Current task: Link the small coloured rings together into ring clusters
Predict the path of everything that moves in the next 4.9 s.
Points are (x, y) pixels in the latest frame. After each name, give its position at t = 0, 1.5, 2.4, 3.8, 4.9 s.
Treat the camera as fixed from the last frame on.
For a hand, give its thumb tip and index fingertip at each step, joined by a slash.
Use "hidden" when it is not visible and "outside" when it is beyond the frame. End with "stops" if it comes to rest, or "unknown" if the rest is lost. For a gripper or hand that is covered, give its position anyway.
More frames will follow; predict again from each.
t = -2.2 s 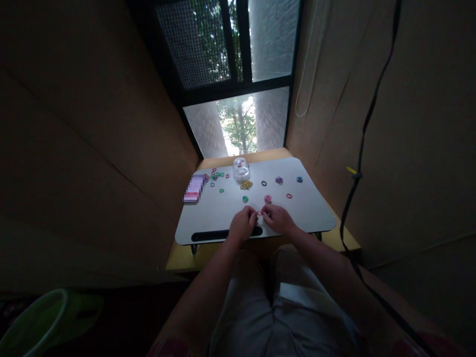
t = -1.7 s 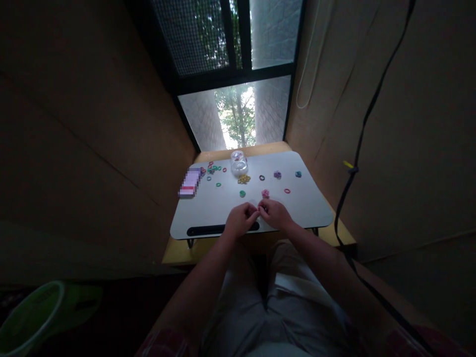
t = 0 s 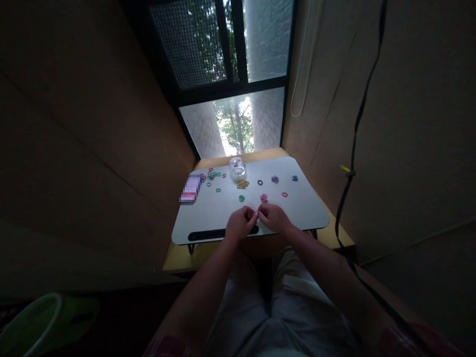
small red ring: (257, 213) (257, 210) (256, 213) (258, 210) (288, 194)
right hand: (260, 213)/(260, 215) (260, 214)/(258, 213) (260, 213)/(260, 215) (262, 207)/(263, 210) (286, 194)/(286, 197)

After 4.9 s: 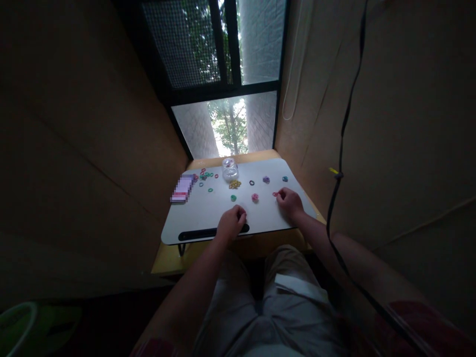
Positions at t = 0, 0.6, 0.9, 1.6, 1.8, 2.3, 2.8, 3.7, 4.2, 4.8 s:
small red ring: (278, 194) (277, 194) (278, 195) (272, 202) (270, 204) (271, 204) (276, 194) stops
left hand: (245, 215)/(244, 215) (244, 216)/(244, 216) (244, 216)/(243, 216) (244, 217)/(244, 217) (244, 216)/(243, 217) (244, 216)/(243, 217) (244, 216)/(243, 216) (221, 201)/(215, 193) (216, 201)/(217, 199) (223, 209)/(222, 205)
right hand: (277, 195)/(277, 197) (276, 192)/(278, 197) (278, 193)/(279, 196) (268, 212)/(269, 207) (270, 205)/(271, 207) (272, 206)/(272, 208) (277, 192)/(277, 195) (277, 200)/(275, 205) (277, 199)/(277, 205) (254, 212)/(259, 218)

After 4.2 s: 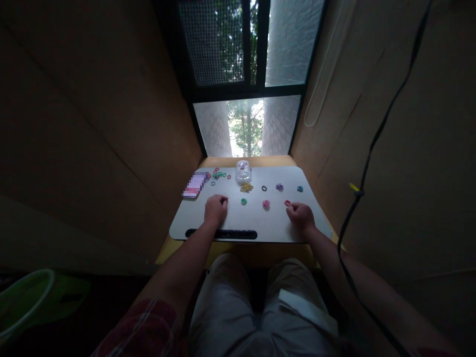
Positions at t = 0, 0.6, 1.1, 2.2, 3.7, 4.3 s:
left hand: (226, 201)/(227, 200) (231, 211)/(231, 207) (249, 214)/(249, 214) (255, 222)/(255, 217) stops
right hand: (289, 208)/(289, 215) (264, 219)/(268, 226) (259, 219)/(260, 219) stops

